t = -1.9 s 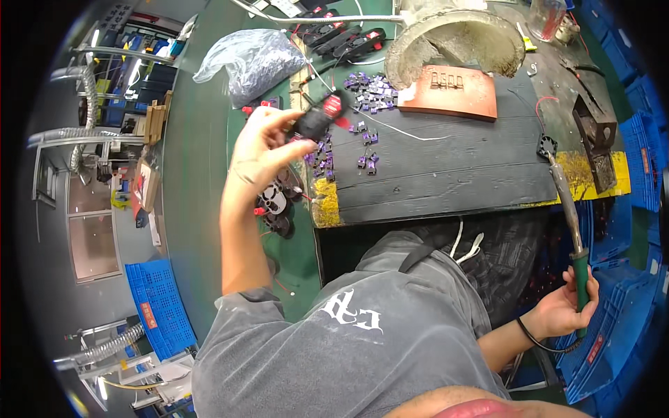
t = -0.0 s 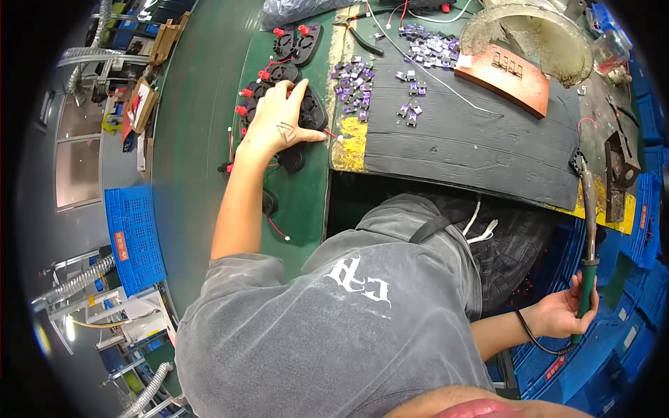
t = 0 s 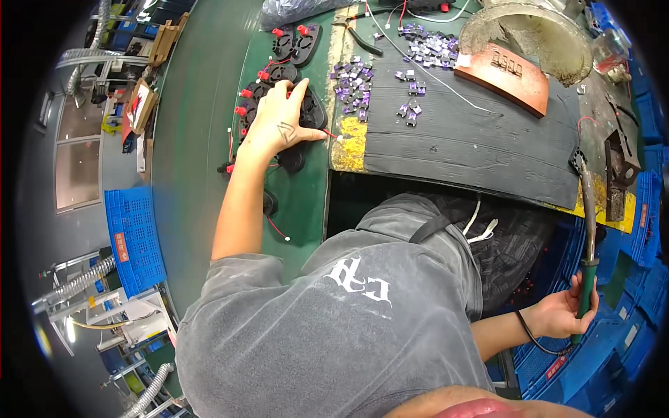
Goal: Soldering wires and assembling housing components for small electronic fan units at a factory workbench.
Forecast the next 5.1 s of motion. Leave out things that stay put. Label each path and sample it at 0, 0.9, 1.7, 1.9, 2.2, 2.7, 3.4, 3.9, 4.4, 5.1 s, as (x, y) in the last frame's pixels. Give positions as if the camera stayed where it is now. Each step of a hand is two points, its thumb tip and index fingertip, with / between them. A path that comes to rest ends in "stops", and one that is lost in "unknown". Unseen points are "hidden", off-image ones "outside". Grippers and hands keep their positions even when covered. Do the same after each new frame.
green-handled soldering iron: (591, 246) (588, 253) (582, 266) (580, 265) (580, 260) (580, 251) (571, 206) (567, 197) stops
black oval fan housing with red terminals: (311, 111) (302, 73) (512, 92) stops
silver solder wire: (429, 73) (429, 73) (429, 73) (429, 73) (429, 73) (433, 50) (444, 56) (432, 44) stops
left hand: (320, 133)/(305, 80) (273, 60)/(280, 59) (491, 74)/(493, 64) (486, 76)/(483, 65) (487, 82)/(473, 68) (475, 114)/(492, 112) (503, 98)/(510, 90) stops
right hand: (591, 312)/(593, 284) (586, 321)/(589, 292) (578, 331)/(583, 303) (578, 328)/(581, 300) (580, 324)/(582, 298) (584, 317)/(585, 290) (591, 277)/(584, 246) (591, 262)/(582, 231) (591, 260)/(581, 230) (594, 264)/(584, 234)

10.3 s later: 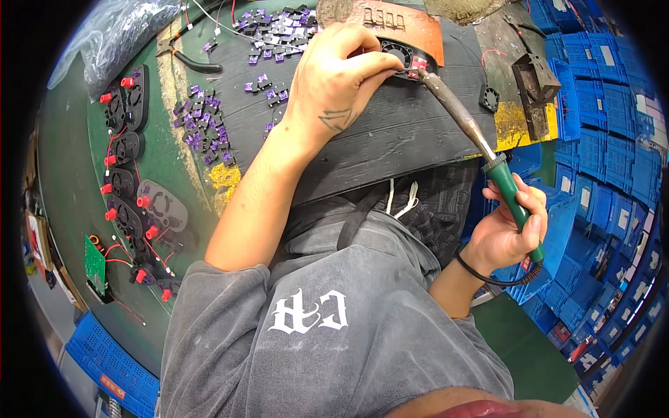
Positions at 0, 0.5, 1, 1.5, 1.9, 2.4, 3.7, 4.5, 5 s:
green-handled soldering iron: (489, 156) (491, 158) (492, 157) (489, 156) (491, 158) (491, 158) (493, 155) (521, 175) (520, 186)
silver solder wire: (268, 44) (268, 46) (269, 48) (268, 48) (269, 48) (269, 48) (265, 48) (300, 93) (300, 93)
left hand: (388, 73)/(392, 62) (387, 71)/(391, 62) (388, 70)/(397, 61) (388, 70)/(393, 61) (387, 68)/(389, 61) (387, 69)/(393, 61) (385, 66)/(392, 58) (360, 77)/(390, 29) (381, 89)/(411, 48)
right hand: (539, 219)/(518, 189) (541, 221)/(521, 191) (541, 218)/(520, 188) (539, 219)/(520, 189) (540, 221)/(520, 190) (542, 222)/(521, 191) (544, 217)/(522, 186) (553, 233)/(541, 208) (546, 241)/(537, 217)

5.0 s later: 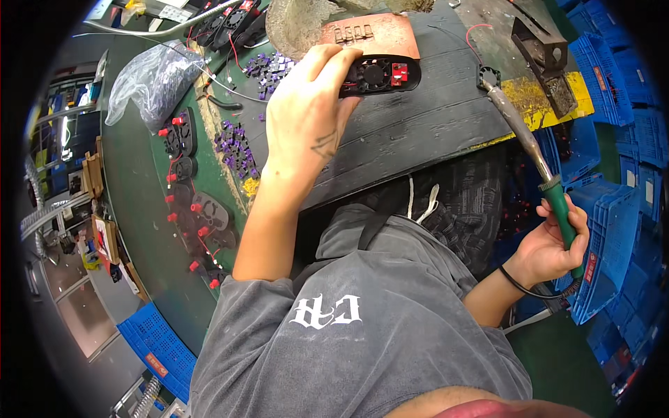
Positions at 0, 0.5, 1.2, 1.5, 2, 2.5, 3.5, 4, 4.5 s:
green-handled soldering iron: (545, 172) (544, 166) (545, 172) (543, 170) (550, 164) (544, 159) (548, 191) (548, 188) (548, 185)
black oval fan housing with red terminals: (374, 75) (258, 116) (208, 31) (218, 13) hidden hidden hidden hidden hidden
black oval fan housing with red terminals: (171, 141) (171, 141) (171, 141) (171, 141) (171, 141) (173, 135) (370, 62) (384, 61) (385, 65)
left hand: (353, 98)/(357, 54) (251, 156)/(230, 115) (211, 33)/(190, 34) (216, 26)/(202, 24) (200, 79)/(200, 64) (183, 131)/(171, 142) (356, 47)/(360, 53) (393, 68)/(351, 32) (330, 75)/(329, 59)
right hand: (584, 239)/(570, 209) (581, 230)/(569, 203) (581, 236)/(569, 209) (580, 239)/(568, 210) (584, 232)/(573, 202) (582, 227)/(571, 197) (579, 263)/(569, 233) (581, 257)/(569, 229) (585, 257)/(572, 226)

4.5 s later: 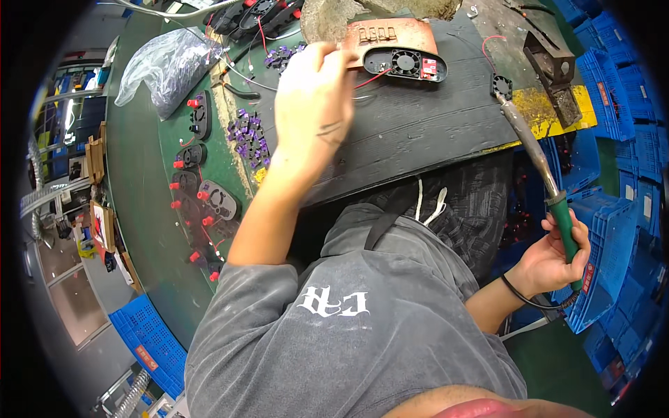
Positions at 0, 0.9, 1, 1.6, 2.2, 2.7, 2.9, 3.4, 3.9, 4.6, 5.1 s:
green-handled soldering iron: (551, 187) (546, 182) (546, 182) (533, 162) (507, 135) (507, 134) (506, 133) (508, 133) (511, 134) (514, 139) (507, 138)
silver solder wire: (267, 89) (220, 94) (222, 93) (275, 89) (269, 88) (270, 88) (269, 88) (270, 87) stops
left hand: (351, 72)/(352, 57) (292, 87)/(296, 76) (289, 86)/(295, 73) (385, 79)/(397, 70) stops
right hand: (585, 254)/(574, 225) (582, 244)/(570, 215) (582, 242)/(569, 213) (581, 231)/(563, 198) (564, 189)/(538, 159) (563, 187)/(540, 159) (563, 187)/(539, 159) (565, 189)/(539, 161) (567, 192)/(542, 164) (571, 200)/(547, 170) (566, 196)/(540, 170)

